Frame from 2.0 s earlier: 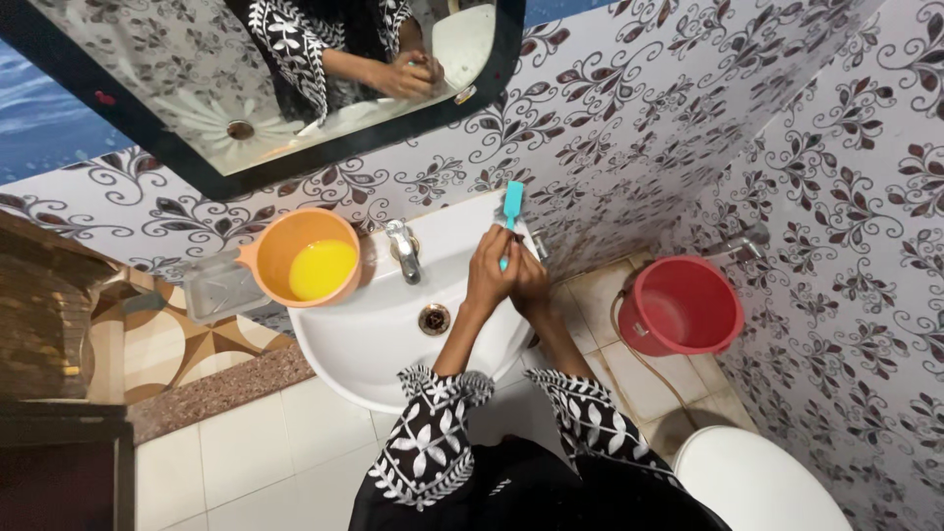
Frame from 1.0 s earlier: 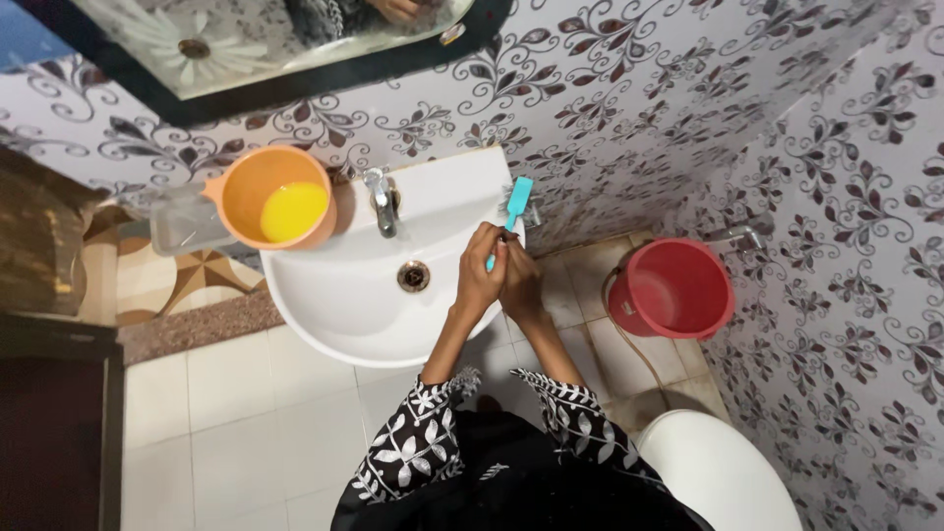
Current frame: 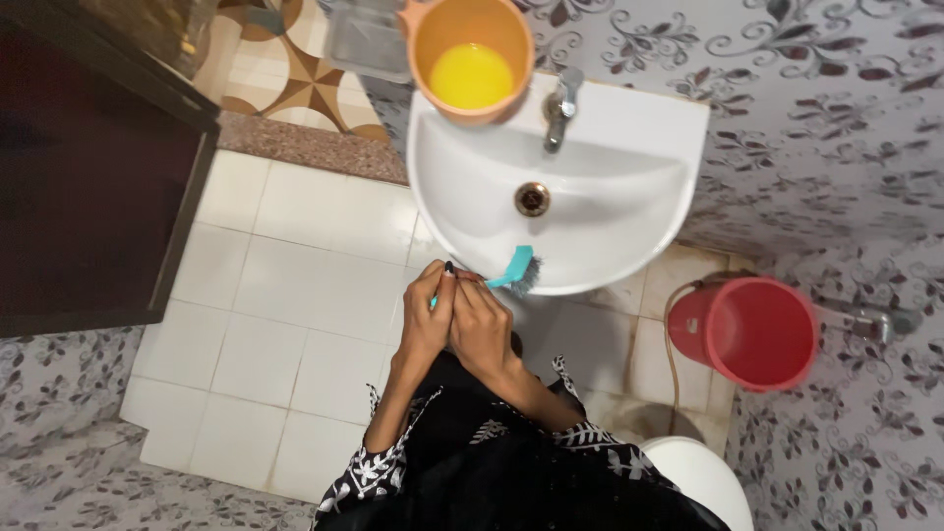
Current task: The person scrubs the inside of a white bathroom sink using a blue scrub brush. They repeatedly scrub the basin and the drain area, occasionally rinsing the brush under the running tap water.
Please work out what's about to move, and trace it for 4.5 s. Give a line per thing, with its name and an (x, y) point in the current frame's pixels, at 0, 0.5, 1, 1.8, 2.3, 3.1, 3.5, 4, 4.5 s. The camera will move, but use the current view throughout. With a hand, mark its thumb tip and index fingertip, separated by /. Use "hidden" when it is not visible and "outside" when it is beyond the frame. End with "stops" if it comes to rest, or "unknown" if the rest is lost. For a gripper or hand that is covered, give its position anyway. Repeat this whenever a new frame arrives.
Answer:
turquoise scrub brush: (499, 280) (420, 175) (433, 135) (580, 253) (540, 259) (496, 232) (496, 238) (510, 232) (523, 231)
left hand: (448, 270)/(464, 279) (434, 171)/(425, 177) (465, 163)/(459, 159) (566, 255)/(570, 260) (496, 238)/(517, 248) (534, 248)/(526, 256) (500, 240)/(505, 251) (503, 228)/(514, 246) (508, 235)/(519, 249)
right hand: (451, 296)/(450, 276) (426, 179)/(424, 174) (470, 186)/(449, 160) (554, 280)/(557, 259) (495, 273)/(496, 259) (499, 271)/(529, 247) (490, 272)/(494, 252) (504, 260)/(503, 234) (505, 263)/(508, 241)

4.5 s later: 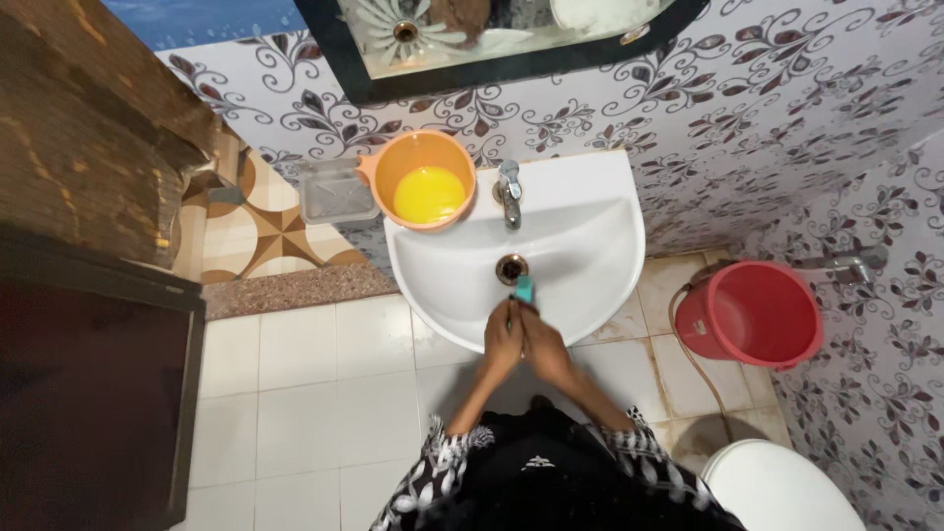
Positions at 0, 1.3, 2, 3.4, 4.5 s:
left hand: (512, 303)/(524, 311) (519, 299)/(524, 301) (514, 279)/(523, 287) (510, 298)/(526, 306) (508, 324)/(519, 323)
right hand: (518, 328)/(512, 308) (522, 321)/(515, 295) (517, 309)/(509, 286) (522, 329)/(516, 302) (510, 342)/(512, 340)

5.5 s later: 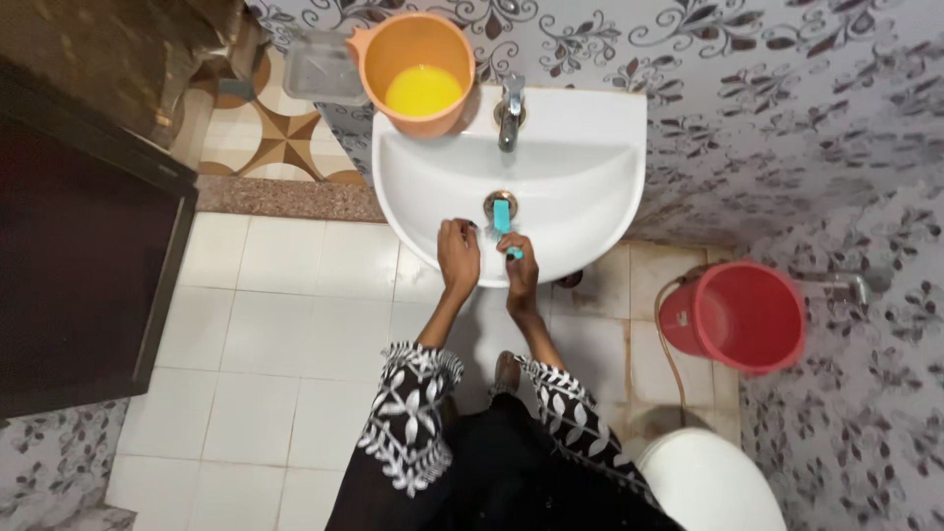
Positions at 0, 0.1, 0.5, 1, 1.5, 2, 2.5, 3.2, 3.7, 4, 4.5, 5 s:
turquoise scrub brush: (504, 229) (510, 235) (518, 216) (458, 212) (426, 175) (440, 206) (459, 232) (436, 207) (484, 235) (460, 197) (475, 211) (481, 233)
left hand: (471, 227)/(469, 227) (469, 226)/(467, 222) (439, 215)/(430, 191) (433, 215)/(417, 192) (440, 219)/(443, 237) (434, 216)/(436, 221) (398, 226)/(378, 208) (397, 225)/(377, 204) (434, 217)/(435, 216) (435, 211)/(438, 227) stops
right hand: (511, 253)/(506, 247) (517, 247)/(514, 254) (533, 230)/(532, 215) (492, 232)/(490, 224) (454, 203)/(449, 196) (475, 222)/(470, 213) (504, 247)/(498, 241) (475, 229)/(473, 225) (507, 255)/(504, 243) (483, 229)/(485, 215) (502, 236)/(493, 227) (506, 252)/(503, 237)

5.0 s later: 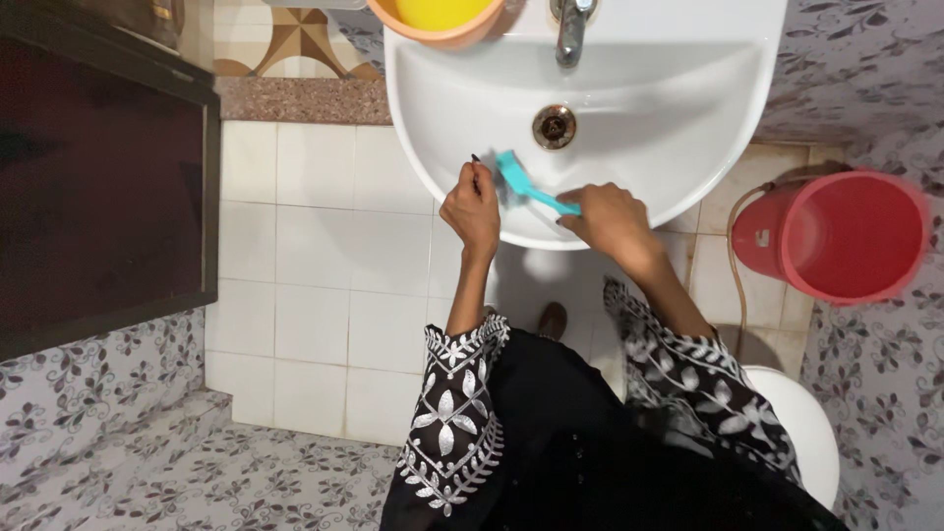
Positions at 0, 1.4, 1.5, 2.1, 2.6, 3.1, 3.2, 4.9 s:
turquoise scrub brush: (533, 192) (495, 127) (496, 143) (534, 183) (488, 144) (502, 161) (537, 199) (574, 166)
left hand: (477, 164)/(482, 180) (467, 162)/(453, 130) (468, 162)/(450, 131) (475, 162)/(445, 129) (473, 166)/(449, 131) (472, 168)/(452, 138) (473, 170)/(454, 139) unknown
right hand: (564, 218)/(560, 196) (536, 177)/(516, 151) (536, 187)/(519, 153) (576, 215)/(556, 198) (524, 186)/(509, 150) (535, 199)/(528, 200) (565, 236)/(560, 237) (577, 201)/(584, 184)

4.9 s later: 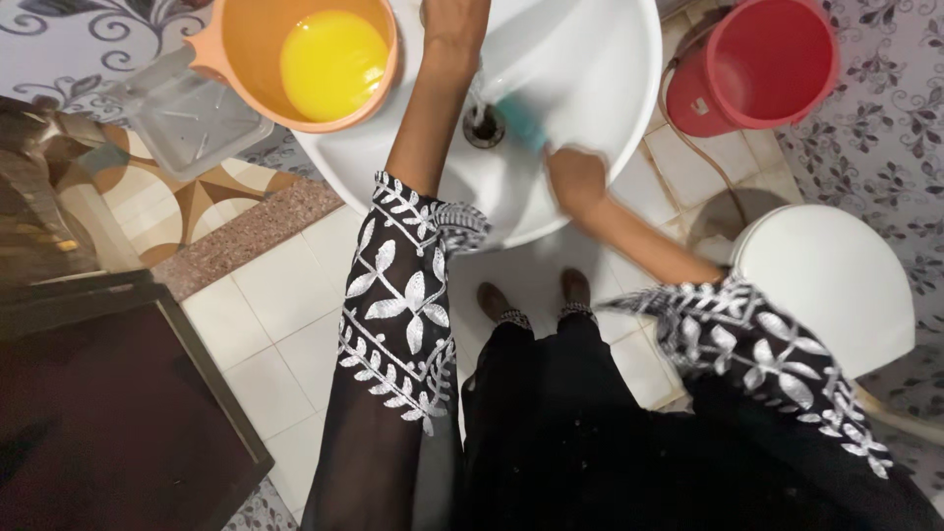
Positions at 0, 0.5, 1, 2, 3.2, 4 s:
turquoise scrub brush: (531, 133) (536, 101) (540, 106) (478, 139) (494, 138) (529, 102)
right hand: (553, 161)/(549, 143) (547, 158)/(543, 127) (542, 158)/(548, 141) (493, 176)/(493, 158) (521, 177)/(521, 161) (531, 171)/(532, 135)

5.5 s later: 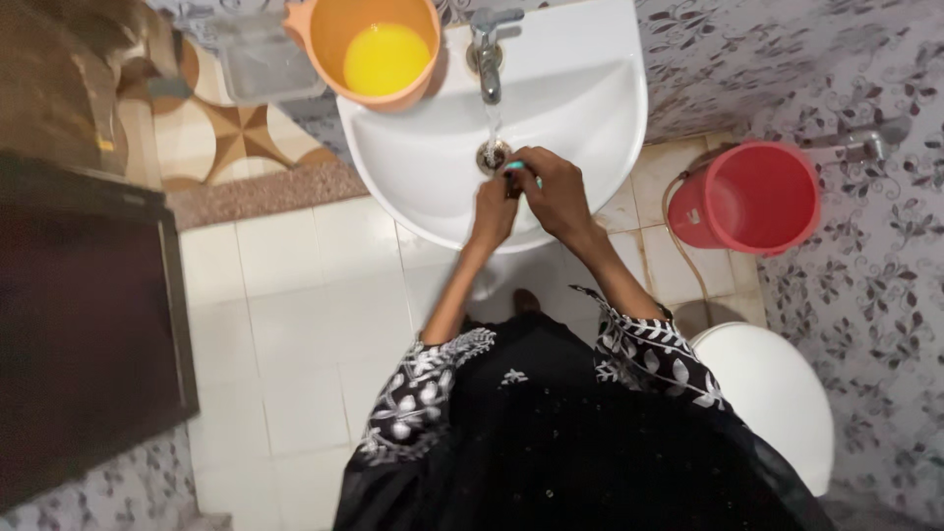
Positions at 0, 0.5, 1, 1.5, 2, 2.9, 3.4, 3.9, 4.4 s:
turquoise scrub brush: (513, 168) (520, 166) (542, 158) (533, 162) (527, 179) (513, 202) (515, 184) (561, 191) (610, 138)
left hand: (515, 180)/(513, 178) (514, 183)/(510, 177) (529, 191)/(538, 170) (521, 182)/(536, 166) (513, 206)/(527, 195) (519, 229)/(520, 214) (505, 229)/(517, 211) (533, 235)/(545, 195) (572, 203)/(586, 154)
right hand: (513, 169)/(508, 163) (524, 161)/(512, 156) (544, 192)/(527, 172) (537, 178)/(522, 162) (535, 194)/(520, 179) (546, 220)/(531, 207) (529, 226)/(514, 208) (532, 230)/(519, 209) (579, 199)/(569, 183)

